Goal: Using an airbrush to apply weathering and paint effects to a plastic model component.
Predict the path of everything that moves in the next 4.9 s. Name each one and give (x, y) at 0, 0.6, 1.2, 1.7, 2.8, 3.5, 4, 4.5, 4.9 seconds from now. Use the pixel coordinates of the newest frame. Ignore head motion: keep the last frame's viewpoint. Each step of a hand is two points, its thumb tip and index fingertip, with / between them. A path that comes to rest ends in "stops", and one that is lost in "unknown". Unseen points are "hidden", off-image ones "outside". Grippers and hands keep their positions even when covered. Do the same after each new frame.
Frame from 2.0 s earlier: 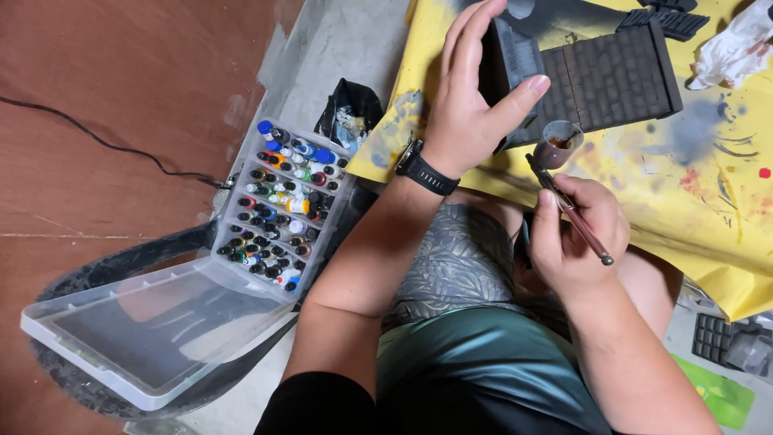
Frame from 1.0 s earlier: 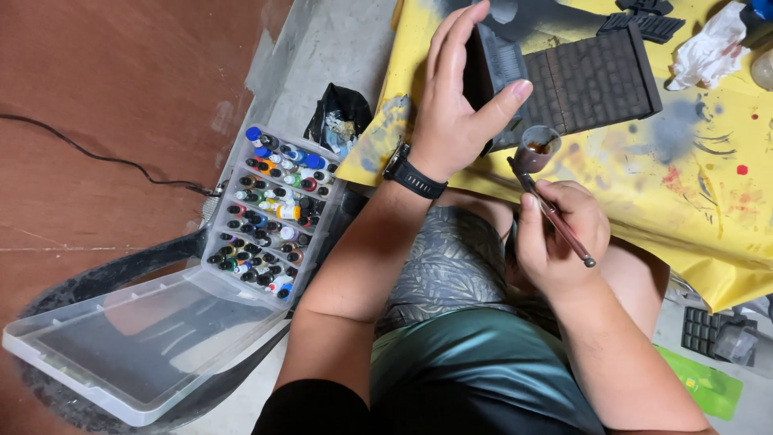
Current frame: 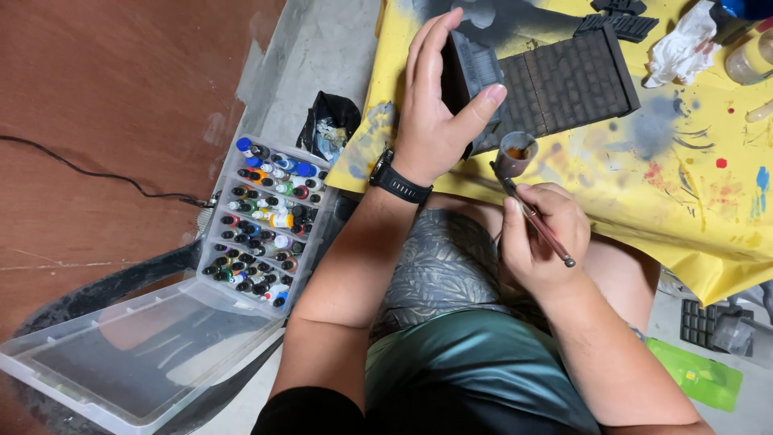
brick wall model with gray base: (525, 93) (537, 79) (533, 78) (530, 73) (485, 61) (526, 72) (568, 90) (574, 94) (577, 96)
red-handled airbrush with paint cup: (521, 203) (536, 204) (528, 197) (531, 201) (579, 201) (573, 198) (560, 202) stops
left hand: (494, 86)/(458, 17) (461, 73)/(428, 16) (455, 69)/(420, 19) (445, 69)/(411, 20) (349, 122)/(346, 57) (439, 178)/(373, 76) (485, 238)/(425, 139) (492, 239)/(436, 146) (493, 239)/(440, 147)
right hand: (512, 201)/(530, 191) (525, 200)/(535, 183) (516, 193)/(528, 178) (520, 199)/(529, 182) (569, 194)/(583, 177) (555, 196)/(569, 181) (543, 194)/(553, 180) (538, 203)/(554, 189) (539, 201)/(557, 190)

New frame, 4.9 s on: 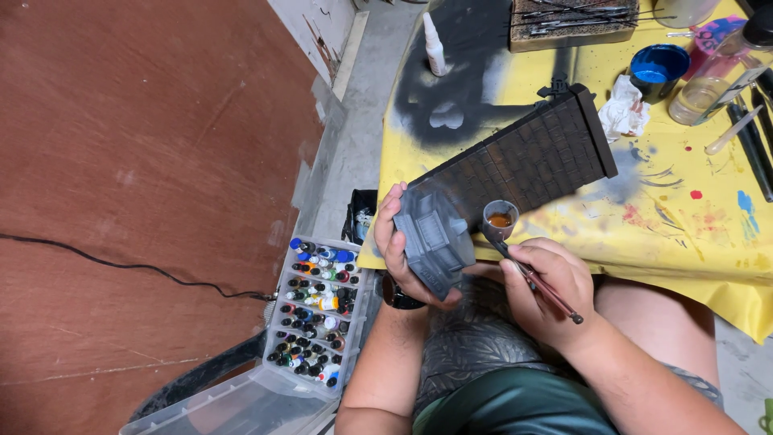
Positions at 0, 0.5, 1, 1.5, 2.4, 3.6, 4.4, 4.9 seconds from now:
brick wall model with gray base: (489, 184) (497, 188) (500, 188) (503, 184) (438, 166) (449, 149) stops
red-handled airbrush with paint cup: (519, 263) (522, 261) (523, 259) (527, 254) (573, 248) (527, 254) (524, 255) (530, 255)
left hand: (461, 297)/(397, 235) (465, 310)/(405, 244) (471, 309)/(409, 245) (475, 314)/(417, 246) (370, 238)/(340, 195) (372, 208)/(364, 192) (383, 209)/(365, 193) (381, 211)/(362, 197)
right hand: (503, 260)/(513, 249) (507, 255)/(519, 245) (509, 255)/(521, 246) (511, 248)/(525, 239) (561, 251)/(574, 231) (513, 250)/(519, 237) (512, 248)/(521, 239) (517, 249)/(526, 241)

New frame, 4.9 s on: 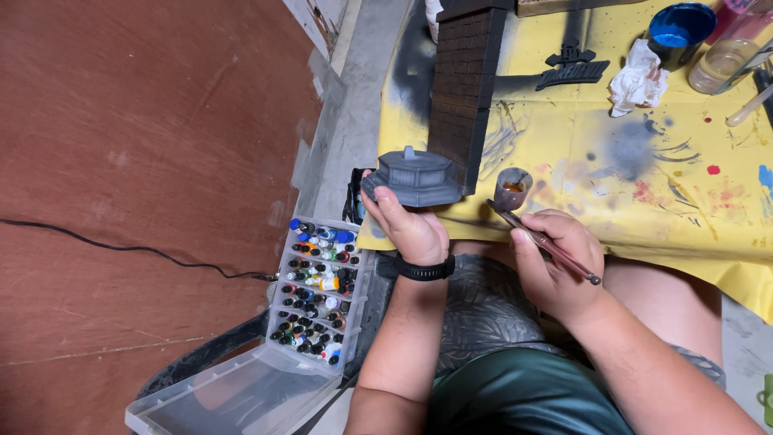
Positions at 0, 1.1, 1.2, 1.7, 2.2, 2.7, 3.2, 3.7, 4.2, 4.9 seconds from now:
brick wall model with gray base: (452, 123) (452, 124) (453, 125) (452, 125) (453, 125) (454, 126) (458, 123) (465, 147) stops
red-handled airbrush with paint cup: (533, 233) (532, 229) (538, 226) (529, 230) (535, 222) (544, 220) (556, 216) (549, 228) (544, 232) (552, 227)
left hand: (377, 189)/(358, 174) (382, 188)/(358, 175) (382, 189)/(358, 176) (383, 189)/(359, 176) (385, 190)/(359, 176) (384, 189)/(357, 176) (380, 183)/(363, 167) (395, 158)/(368, 146) (398, 157)/(372, 144) (400, 156)/(373, 143)
right hand: (519, 228)/(529, 219) (520, 223)/(530, 213) (524, 221)/(534, 210) (516, 224)/(527, 215) (522, 217)/(534, 207) (531, 213)/(545, 204) (544, 210)/(559, 192) (537, 224)/(543, 210) (531, 229)/(541, 221) (541, 223)/(553, 215)

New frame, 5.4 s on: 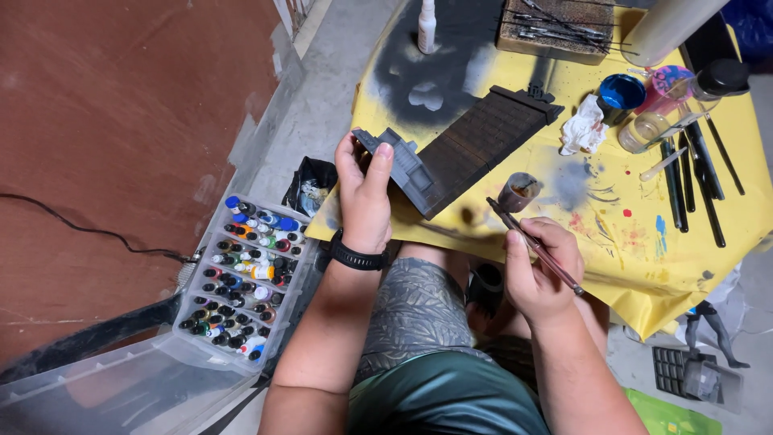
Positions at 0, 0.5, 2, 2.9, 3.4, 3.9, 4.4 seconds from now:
red-handled airbrush with paint cup: (524, 236) (533, 233) (555, 223) (564, 215) (575, 211) (576, 208) (582, 207)
right hand: (517, 231)/(530, 225) (525, 227)/(540, 223) (547, 217)/(562, 214) (557, 207)/(574, 203) (567, 202)/(583, 196) (569, 199)/(589, 185) (572, 199)/(589, 192)

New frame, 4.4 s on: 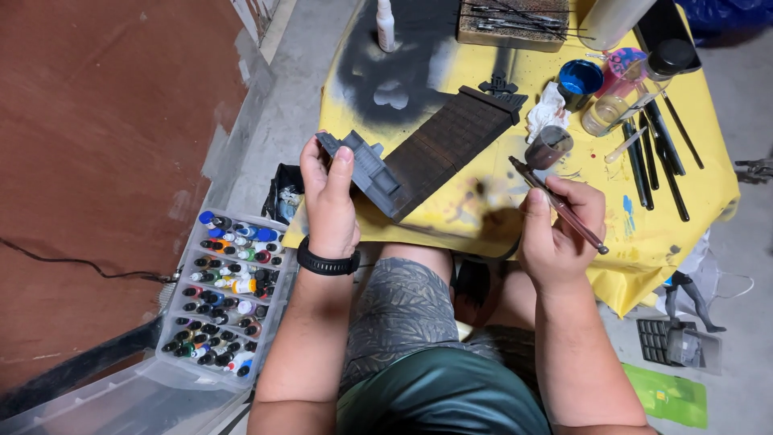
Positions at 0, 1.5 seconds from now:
red-handled airbrush with paint cup: (548, 196) (566, 180)
right hand: (539, 189)/(554, 180) (558, 172)/(572, 164)

